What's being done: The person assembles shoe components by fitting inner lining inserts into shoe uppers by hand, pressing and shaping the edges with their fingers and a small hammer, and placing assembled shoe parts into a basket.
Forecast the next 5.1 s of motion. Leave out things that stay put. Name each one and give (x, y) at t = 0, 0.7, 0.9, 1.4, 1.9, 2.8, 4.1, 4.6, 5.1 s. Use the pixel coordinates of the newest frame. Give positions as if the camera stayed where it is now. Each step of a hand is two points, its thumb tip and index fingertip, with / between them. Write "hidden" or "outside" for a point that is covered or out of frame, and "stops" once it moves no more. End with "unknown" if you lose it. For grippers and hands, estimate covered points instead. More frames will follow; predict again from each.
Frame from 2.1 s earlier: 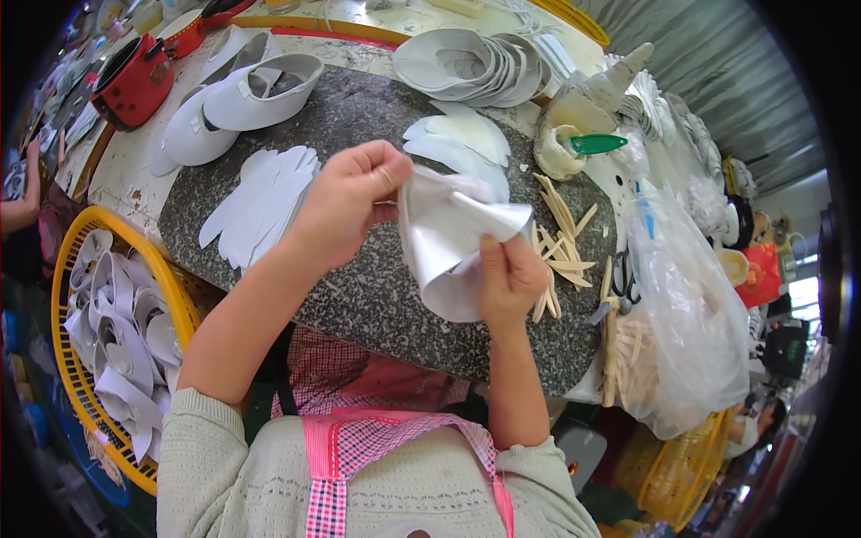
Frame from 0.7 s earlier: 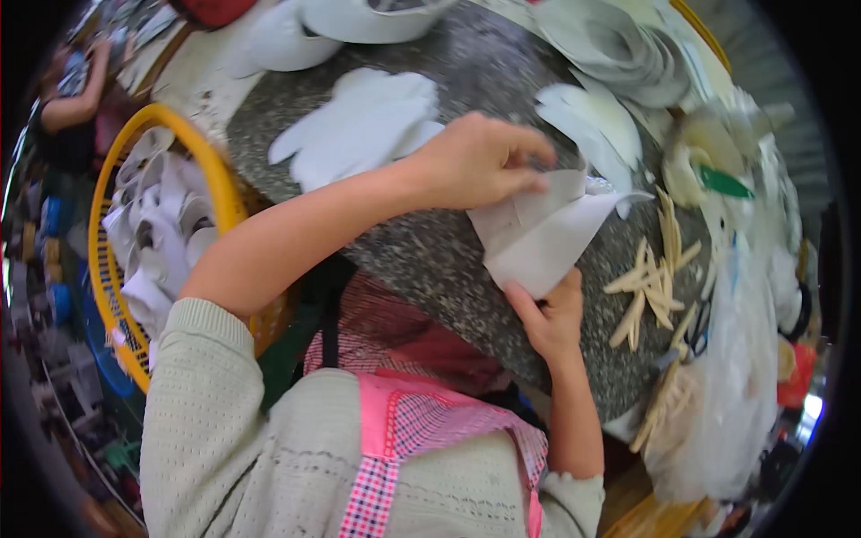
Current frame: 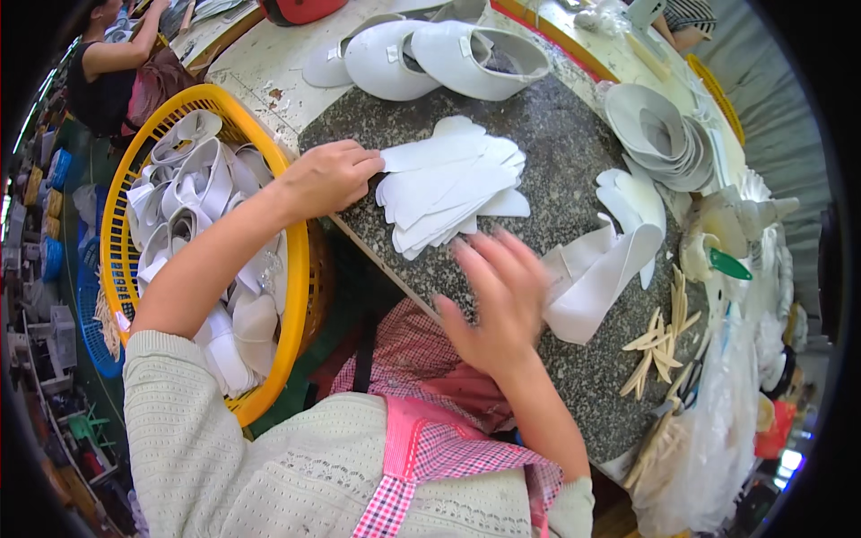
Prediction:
white shoe upper with sparkly bow: (595, 280) (595, 280) (595, 280) (595, 280) (595, 280) (595, 280) (544, 264) (526, 289) (558, 335)
flat white lining insert: (433, 152) outside outside outside outside outside (608, 369) hidden hidden
left hand: (363, 181)/(380, 166) outside outside outside outside outside (515, 311)/(520, 304) (480, 315)/(513, 293) (494, 311)/(532, 285)
right hand: (448, 293)/(479, 240) (384, 248)/(396, 179) (382, 244)/(391, 173) (384, 248)/(391, 195) (388, 239)/(388, 199) (528, 179)/(593, 114) (569, 366)/(584, 362) (533, 329)/(546, 319) (519, 330)/(534, 311)

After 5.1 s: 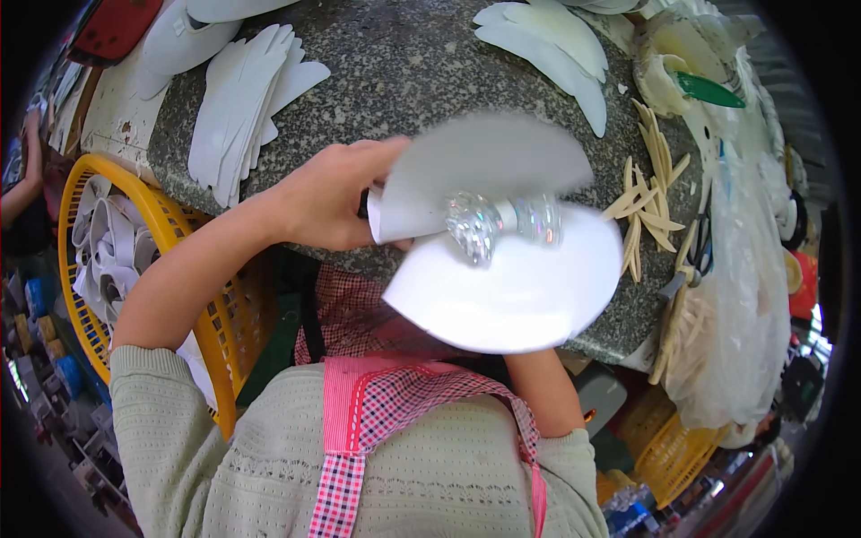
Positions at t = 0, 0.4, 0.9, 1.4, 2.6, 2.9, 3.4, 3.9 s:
white shoe upper with sparkly bow: (491, 231) (503, 176) (500, 157) (513, 223) (397, 198) (405, 204) (440, 207) (430, 164)
flat white lining insert: hidden hidden (471, 209) hidden (408, 231) (418, 240) (422, 233) (426, 225)
left hand: (387, 232)/(424, 180) (394, 215)/(434, 186) (408, 201)/(435, 193) (400, 208)/(447, 191) (371, 271)/(376, 256) (400, 276)/(406, 263) (409, 283)/(419, 253) (371, 271)/(406, 232)
right hand: (442, 239)/(448, 210) (456, 238)/(469, 204) (494, 203)/(501, 195) (474, 254)/(470, 220) (454, 239)/(436, 222) (450, 239)/(440, 218) (460, 265)/(445, 244) (472, 252)/(455, 229)

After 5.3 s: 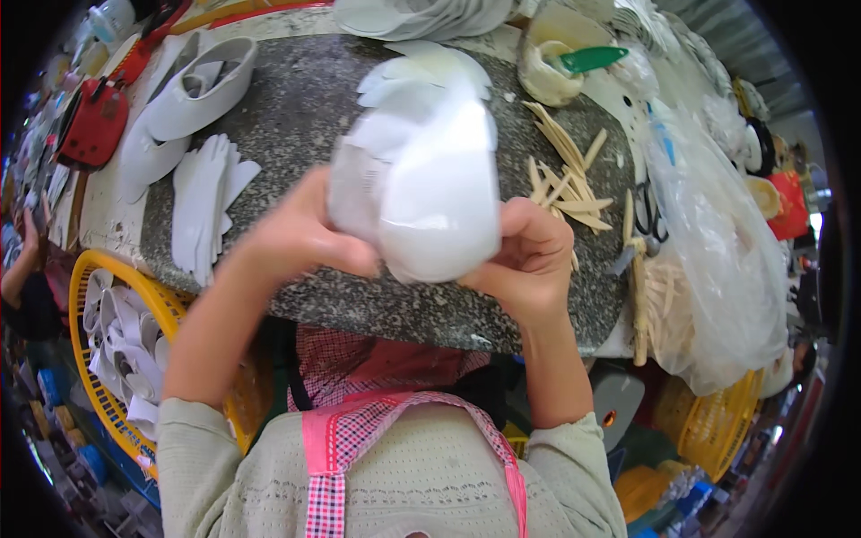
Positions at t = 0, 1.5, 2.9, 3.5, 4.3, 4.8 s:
white shoe upper with sparkly bow: (420, 188) (392, 227) (415, 93) (415, 93) (432, 146) (361, 245)
small wooden-handled hammer: (638, 282) (459, 278) (587, 286) stops
thin tan padding strip: hidden hidden (502, 213) (525, 176) (469, 253) (447, 283)
left hand: (381, 239)/(402, 166) (354, 274)/(376, 256) (482, 192)/(509, 129) (498, 168)/(501, 147) (440, 170)/(427, 143) (344, 276)/(353, 241)
right hand: (453, 273)/(469, 239) (455, 284)/(458, 259) (527, 184)/(529, 157) (580, 160)/(596, 152) (474, 159)/(470, 149) (453, 278)/(453, 253)

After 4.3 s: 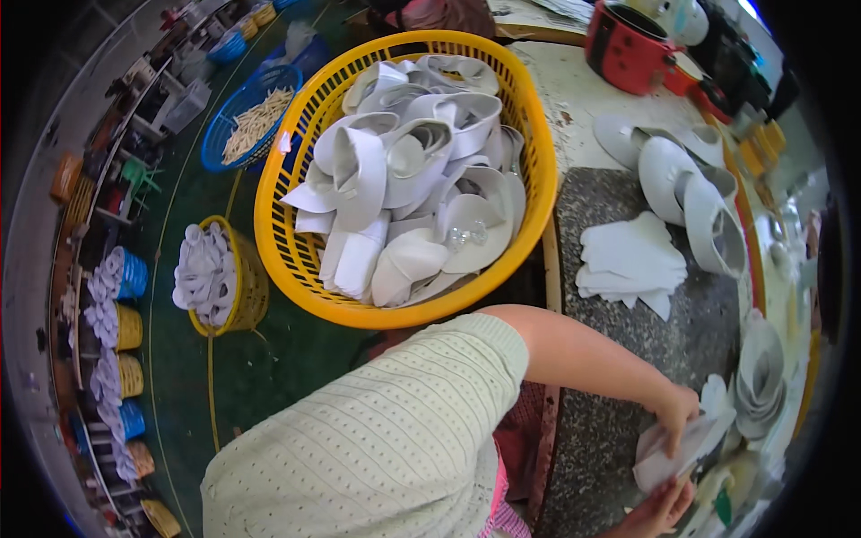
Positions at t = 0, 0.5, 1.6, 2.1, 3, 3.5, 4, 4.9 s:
white shoe upper with sparkly bow: (679, 451) (634, 441) (638, 427) (641, 429) (632, 440) (646, 456) (655, 457) (655, 504)
thin tan padding strip: (632, 510) (602, 496) (615, 448) (613, 450) hidden hidden hidden hidden
left hand: (667, 462)/(677, 439) (604, 425)/(625, 422) (594, 411)/(616, 419) (597, 411)/(614, 421) (587, 421)/(610, 435) (579, 437)/(612, 447) (599, 433)/(622, 435) (682, 502)/(702, 482)
right hand: (681, 490)/(684, 483) (606, 499)/(623, 494) (624, 462)/(633, 452) (622, 464)/(631, 455) (619, 451)/(629, 449) (625, 456)/(635, 453) (624, 453)/(638, 449) outside/(663, 500)

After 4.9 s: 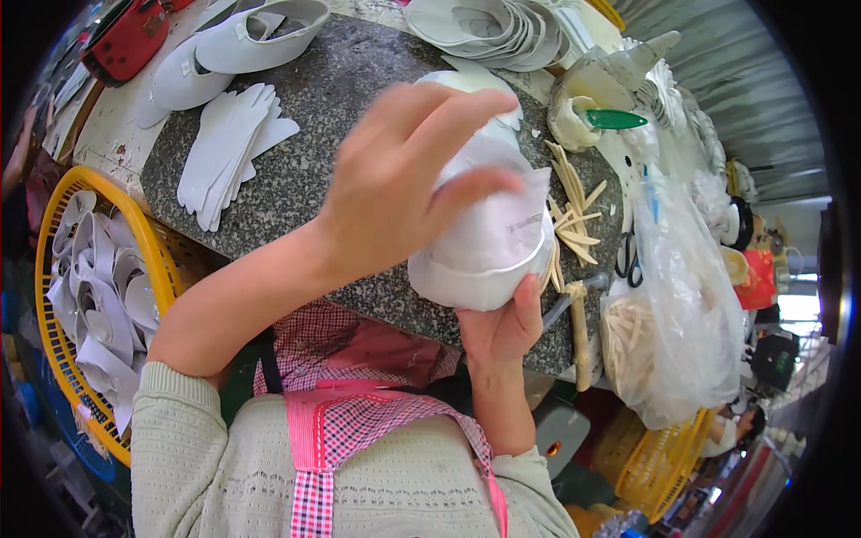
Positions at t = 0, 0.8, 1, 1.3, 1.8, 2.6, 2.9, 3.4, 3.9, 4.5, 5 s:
white shoe upper with sparkly bow: (484, 235) (494, 205) (494, 214) (470, 209) (458, 231) (463, 242) (444, 234) (442, 209) (472, 239) (480, 241) (471, 236)
left hand: (496, 202)/(483, 160) (439, 282)/(454, 254) (447, 273)/(456, 242) (406, 266)/(411, 244) (405, 270)/(402, 257) (422, 280)/(422, 266) (407, 284)/(415, 262) (430, 285)/(435, 244) (419, 276)/(439, 258) (445, 294)/(449, 265) (428, 245)/(441, 232)
right hand: (527, 274)/(507, 211) (510, 253)/(498, 204) (487, 252)/(498, 207) (484, 242)/(475, 207) (474, 245)/(495, 208) (475, 273)/(499, 224) (485, 251)/(490, 218) (492, 250)/(498, 217) (509, 251)/(471, 222) (480, 258)/(502, 224) (522, 265)/(501, 215)

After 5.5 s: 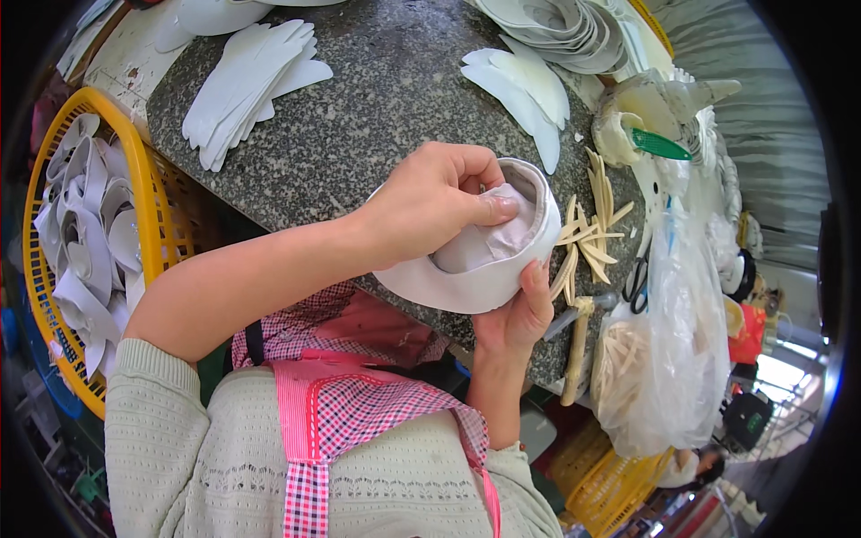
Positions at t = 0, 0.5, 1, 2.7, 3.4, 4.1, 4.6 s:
white shoe upper with sparkly bow: (482, 242) (498, 237) (464, 199) (474, 179) (407, 180) (433, 112) (445, 167)
left hand: (513, 211)/(496, 213) (503, 247)/(512, 209) (488, 256)/(490, 233) (401, 220)/(437, 194) (364, 217)/(394, 181) (376, 217)/(411, 192) (392, 226)/(419, 195)
right hand: (531, 264)/(523, 205) (524, 272)/(513, 206) (553, 286)/(550, 265) (458, 260)/(467, 219) (446, 242)/(444, 214) (459, 191)/(454, 157) (431, 224)/(438, 179)

